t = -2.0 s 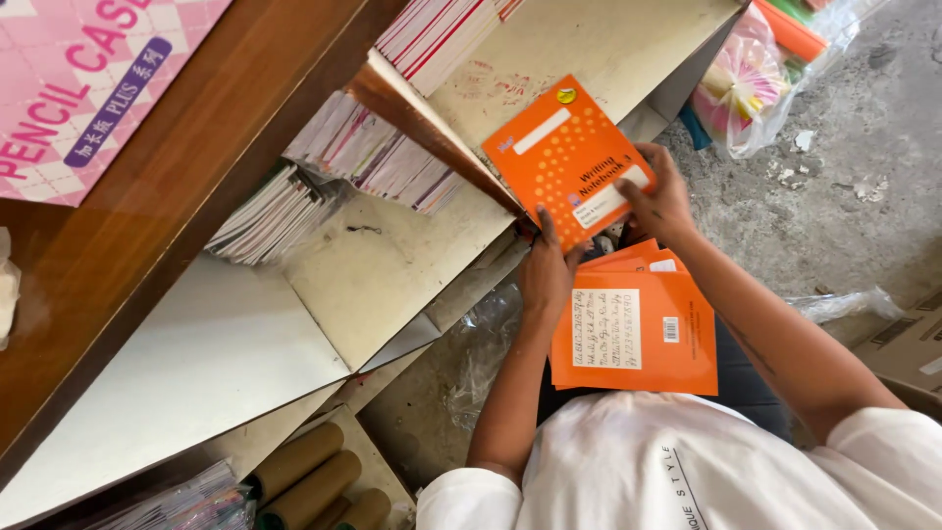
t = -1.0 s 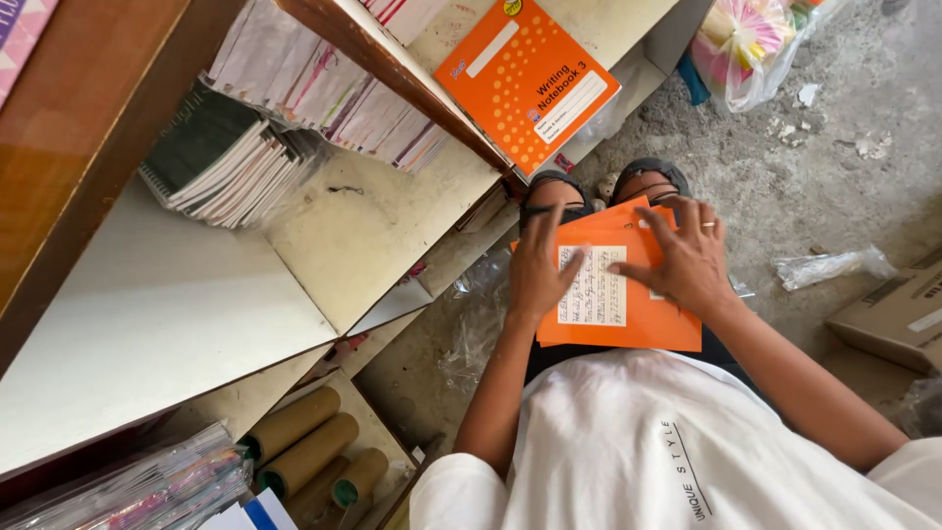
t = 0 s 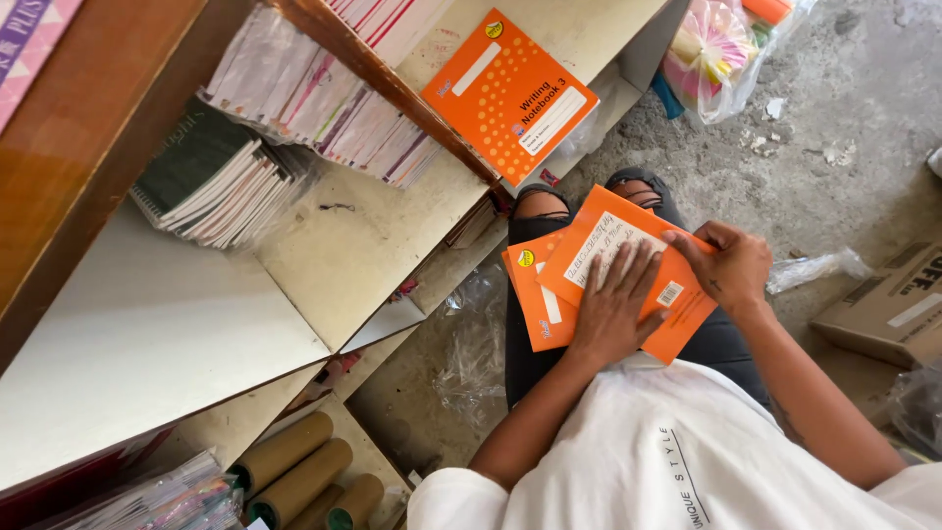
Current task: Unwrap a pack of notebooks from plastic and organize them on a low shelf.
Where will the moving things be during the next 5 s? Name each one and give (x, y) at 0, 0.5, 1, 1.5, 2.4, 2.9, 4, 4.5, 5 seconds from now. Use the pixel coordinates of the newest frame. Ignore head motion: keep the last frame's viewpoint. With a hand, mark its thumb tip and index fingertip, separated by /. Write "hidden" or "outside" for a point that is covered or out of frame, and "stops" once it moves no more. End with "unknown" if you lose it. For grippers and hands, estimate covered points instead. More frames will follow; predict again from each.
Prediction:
orange writing notebook: (630, 272) (594, 260) (612, 272) (605, 266) (574, 138) (520, 98) (513, 103) stops
orange writing notebook: (542, 294) (542, 294) (542, 294) (542, 294) (542, 294) (542, 294) (616, 231) (608, 267) (651, 271)
left hand: (670, 313)/(655, 253) (536, 265)/(580, 249) (529, 266)/(583, 246) (528, 264)/(582, 242) (569, 201)/(580, 199) (536, 178)/(546, 173) (610, 265)/(600, 239) (640, 346)/(633, 265) (674, 319)/(661, 294)
right hand: (668, 237)/(695, 247) (603, 339)/(599, 312) (569, 277)/(549, 235) (635, 241)/(649, 192) (625, 140)/(637, 125) (575, 126)/(593, 73) (609, 249)/(613, 209) (624, 244)/(643, 216) (695, 243)/(681, 228)

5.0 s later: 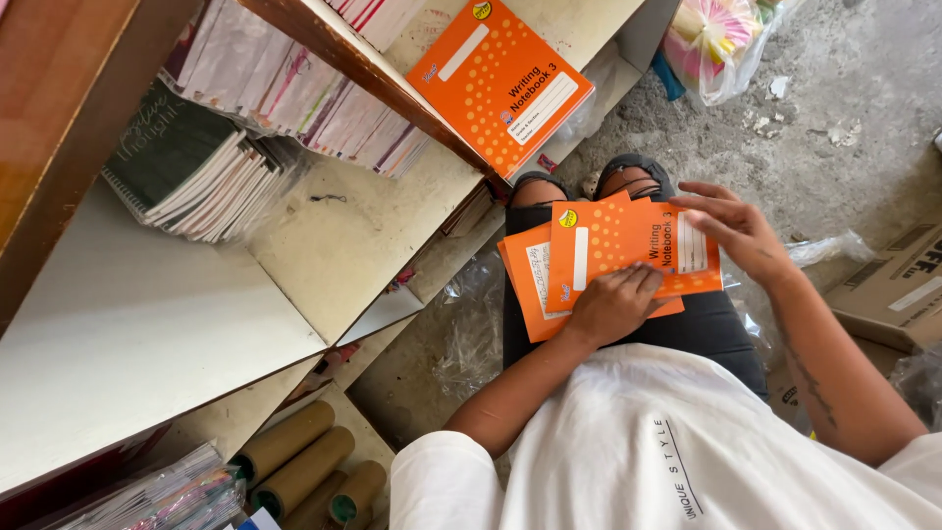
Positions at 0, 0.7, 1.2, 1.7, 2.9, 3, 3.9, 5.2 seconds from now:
orange writing notebook: (633, 255) (714, 258) (677, 263) (620, 228) (546, 112) (530, 100) (475, 83) (480, 90)
left hand: (669, 300)/(656, 274) (667, 316)/(649, 299) (599, 245)/(623, 232) (550, 210)/(589, 187) (557, 194)/(560, 191) (560, 189)/(558, 184) (531, 156)/(544, 150) (535, 154)/(546, 142)
right hand: (689, 221)/(675, 206) (823, 191)/(747, 186) (794, 272)/(776, 277) (592, 262)/(577, 206) (590, 129)/(611, 77) (579, 115)/(598, 66) (444, 84)/(427, 30) (564, 173)/(553, 145)

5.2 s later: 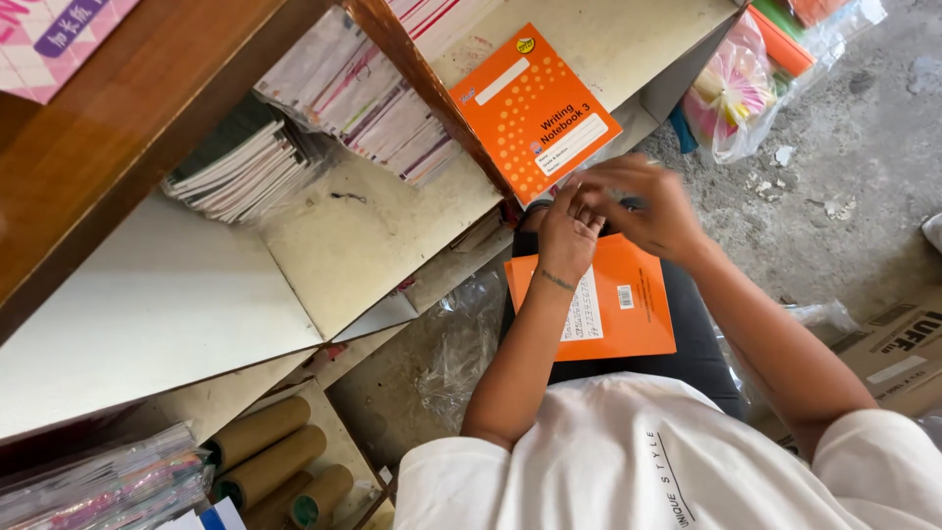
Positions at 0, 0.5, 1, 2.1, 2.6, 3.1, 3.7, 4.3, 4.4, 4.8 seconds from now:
orange writing notebook: (601, 300) (601, 300) (601, 300) (611, 282) (631, 283) (615, 284) (599, 206) (558, 152) (557, 150) (546, 139)
left hand: (565, 183)/(577, 175) (559, 191)/(569, 184) (538, 198)/(545, 193) (616, 275)/(606, 268) (583, 272)/(623, 273) (566, 270)/(605, 261) (541, 216)/(557, 206) (573, 223)/(533, 207) (581, 225)/(532, 202) (570, 220)/(542, 185)

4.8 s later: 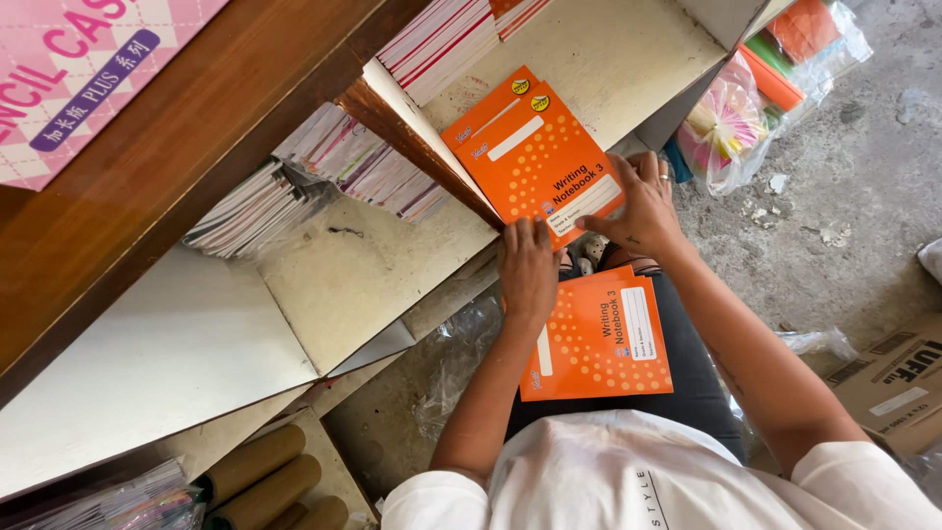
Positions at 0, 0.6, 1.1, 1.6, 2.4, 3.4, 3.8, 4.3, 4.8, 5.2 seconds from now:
orange writing notebook: (540, 169) (531, 148) (538, 147) (538, 145) (531, 153) (549, 159) stops
orange writing notebook: (595, 337) (595, 337) (595, 337) (595, 337) (595, 337) (602, 336) (598, 343) (603, 345) (631, 323) (637, 302)
left hand: (565, 249)/(537, 214) (536, 214)/(528, 201) (546, 210)/(543, 190) (544, 214)/(548, 191) (550, 201)/(540, 179) (621, 351)/(588, 284) (611, 414)/(579, 308) (608, 398)/(594, 304) (597, 309)/(548, 269) (594, 299)/(602, 285)
right hand: (583, 221)/(613, 153) (575, 220)/(593, 136) (576, 224)/(588, 148) (580, 230)/(598, 151) (575, 222)/(599, 143) (596, 322)/(609, 282) (595, 314)/(606, 279) (608, 296)/(629, 281) (695, 305)/(673, 324) (694, 305)/(690, 303)

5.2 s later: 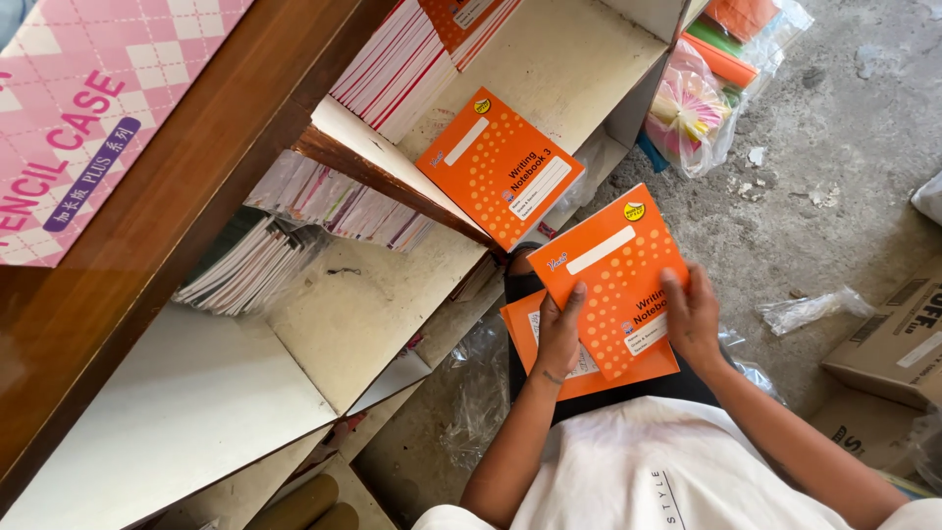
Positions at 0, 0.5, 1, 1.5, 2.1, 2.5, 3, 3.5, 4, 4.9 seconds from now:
orange writing notebook: (618, 281) (609, 304) (567, 241) (528, 197) (485, 170) (482, 166) (489, 175) stops
orange writing notebook: (577, 365) (577, 365) (577, 365) (577, 365) (577, 365) (577, 365) (585, 327) (587, 336) (588, 331) (597, 292)
left hand: (579, 286)/(584, 272) (565, 267)/(587, 259) (513, 241)/(538, 232) (560, 257)/(566, 252) (529, 234)/(535, 228) (510, 230)/(523, 237) (563, 291)/(552, 276) (627, 399)/(602, 292) (615, 364)/(620, 327) (531, 258)/(538, 243)
right hand: (675, 272)/(673, 271) (589, 235)/(586, 193) (605, 253)/(613, 191) (573, 220)/(585, 153) (561, 214)/(546, 133) (551, 208)/(535, 145) (594, 294)/(599, 247) (601, 299)/(614, 264) (622, 282)/(618, 266) (612, 299)/(650, 227)

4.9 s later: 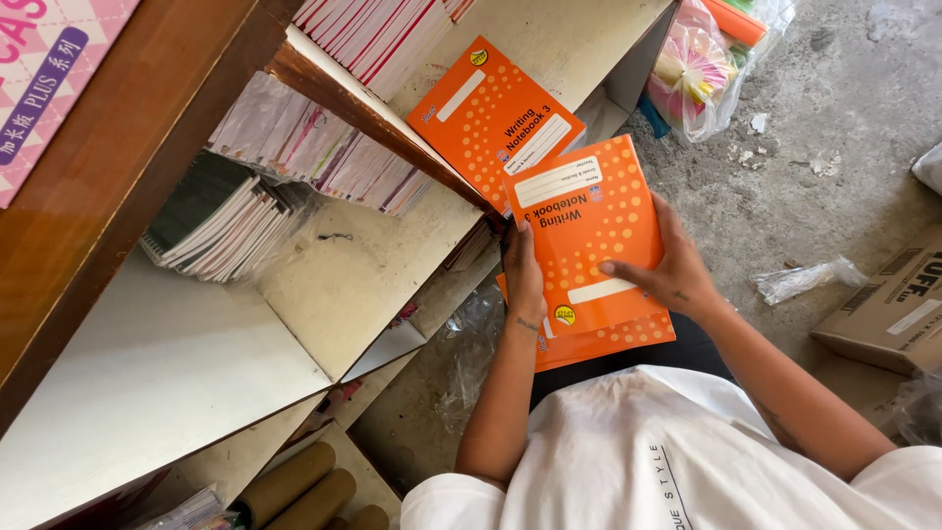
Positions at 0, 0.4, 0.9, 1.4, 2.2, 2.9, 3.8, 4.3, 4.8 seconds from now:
orange writing notebook: (589, 236) (604, 267) (633, 244) (603, 212) (579, 182) (494, 139) (493, 124) (489, 131) (489, 131)
orange writing notebook: (606, 340) (606, 340) (606, 340) (606, 340) (606, 340) (606, 340) (606, 340) (594, 270) (589, 281)
left hand: (525, 225)/(533, 211) (530, 234)/(491, 222) (555, 251)/(582, 240) (505, 243)/(553, 222) (558, 263)/(564, 252) (558, 213)/(532, 175) (529, 187)/(516, 141) (618, 314)/(588, 247) (649, 257)/(602, 210)
right hand: (606, 265)/(646, 191) (635, 231)/(635, 221) (597, 221)/(601, 172) (570, 287)/(562, 214) (621, 192)/(615, 128) (556, 169)/(564, 116) (577, 215)/(596, 185) (605, 252)/(632, 214) (658, 227)/(654, 242)

